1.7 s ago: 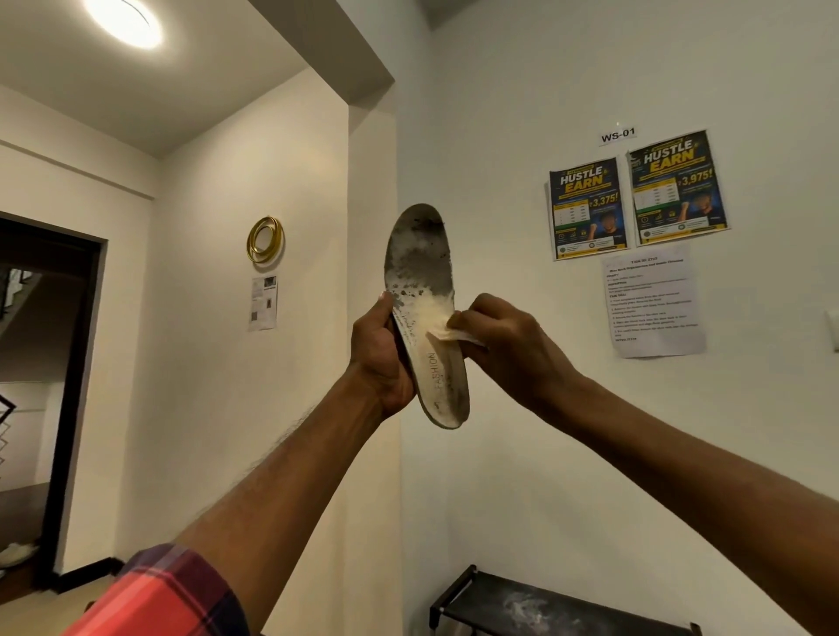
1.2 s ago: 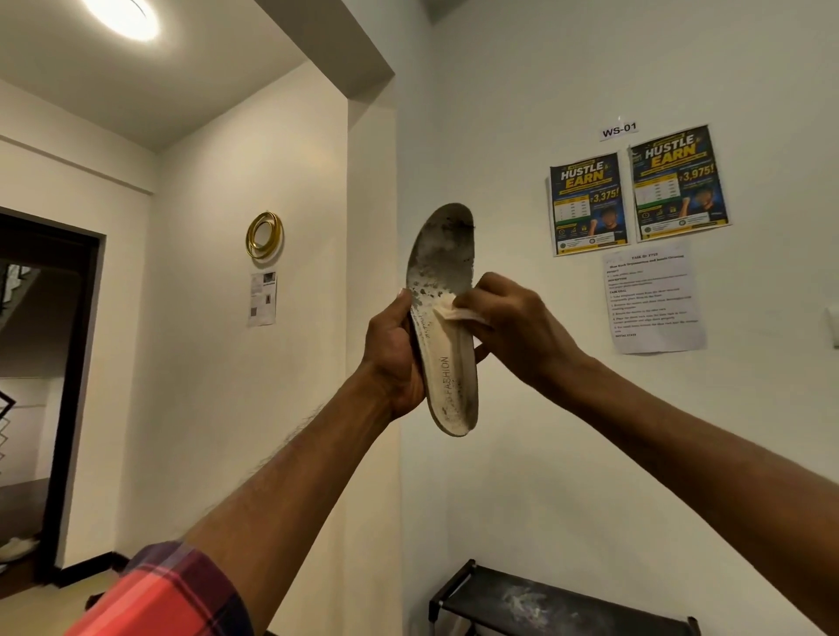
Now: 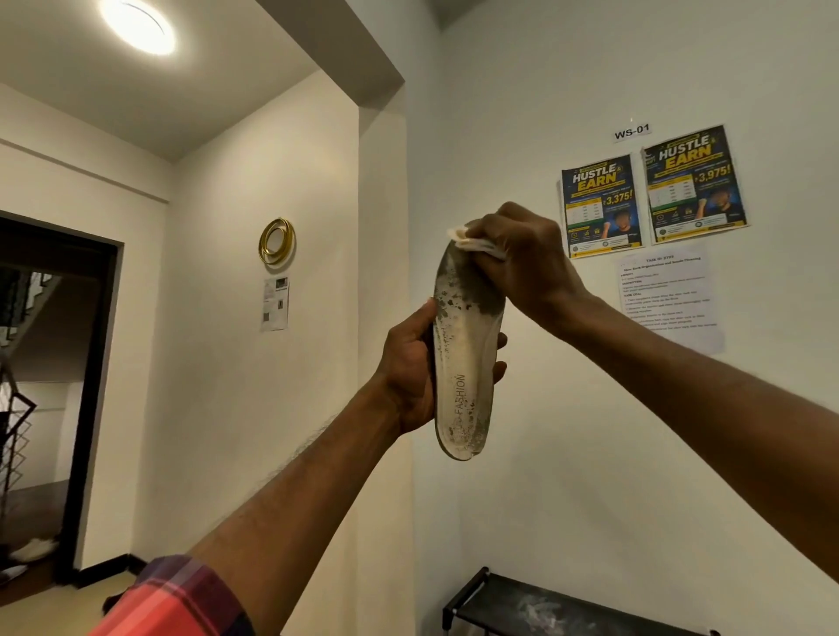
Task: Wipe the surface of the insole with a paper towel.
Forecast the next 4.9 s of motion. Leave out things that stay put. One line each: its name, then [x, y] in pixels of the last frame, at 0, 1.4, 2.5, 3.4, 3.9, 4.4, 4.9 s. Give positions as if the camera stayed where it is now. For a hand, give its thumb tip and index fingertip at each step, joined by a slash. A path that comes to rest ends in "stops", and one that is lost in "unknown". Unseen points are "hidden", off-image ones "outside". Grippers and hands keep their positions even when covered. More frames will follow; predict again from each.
white insole with dark worn toe: [465, 344] [233, 494] outside outside stops
white paper towel: [475, 243] [257, 505] outside outside outside outside outside
left hand: [436, 301]/[486, 315] [196, 475]/[253, 475] outside outside outside outside outside
right hand: [472, 246]/[477, 230] [243, 514]/[246, 501] outside outside outside outside outside

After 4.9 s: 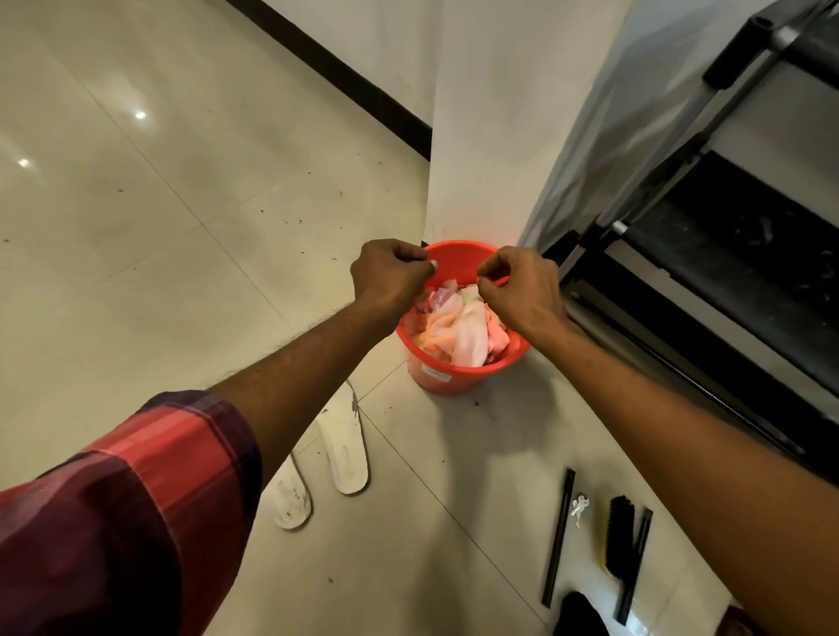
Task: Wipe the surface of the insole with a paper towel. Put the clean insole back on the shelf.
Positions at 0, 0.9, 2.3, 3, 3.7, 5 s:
white insole with dark worn toe: [285, 485] [285, 485] outside [719, 317] [699, 294] [697, 310]
white insole with lightly worn toe: [342, 433] [342, 433] hidden outside outside outside
left hand: [434, 262]/[427, 257] [229, 384]/[224, 387] outside outside outside/[826, 321] unknown
right hand: [485, 278]/[481, 271] [293, 360]/[290, 360] outside outside outside unknown

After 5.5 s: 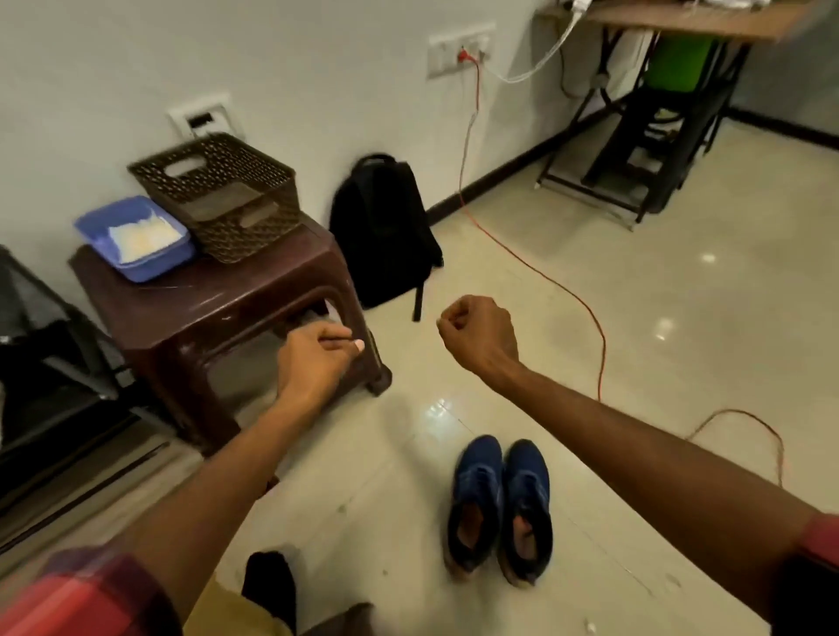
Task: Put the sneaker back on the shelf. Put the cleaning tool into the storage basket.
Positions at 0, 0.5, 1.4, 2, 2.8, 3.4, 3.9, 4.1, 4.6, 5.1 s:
blue and orange left sneaker: [475, 505] [475, 505] [441, 404] outside outside outside outside stops
blue and orange right sneaker: [526, 511] [526, 511] [515, 419] [200, 128] outside outside outside stops
long black rod: outside outside outside outside outside outside outside outside outside [119, 627]
short black rod: [153, 560] [153, 560] [153, 560] [153, 560] [153, 560] [153, 560] [153, 560] [153, 560] [153, 560] [172, 553]
left hand: [363, 342]/[353, 333] [466, 495]/[456, 487] [426, 423]/[419, 428] outside outside outside outside outside outside [139, 631]/outside
right hand: [443, 319]/[444, 321] [545, 476]/[551, 481] [517, 431]/[536, 443] [267, 152]/[265, 139] outside outside outside outside [104, 565]/[102, 569] [185, 577]/[197, 563]

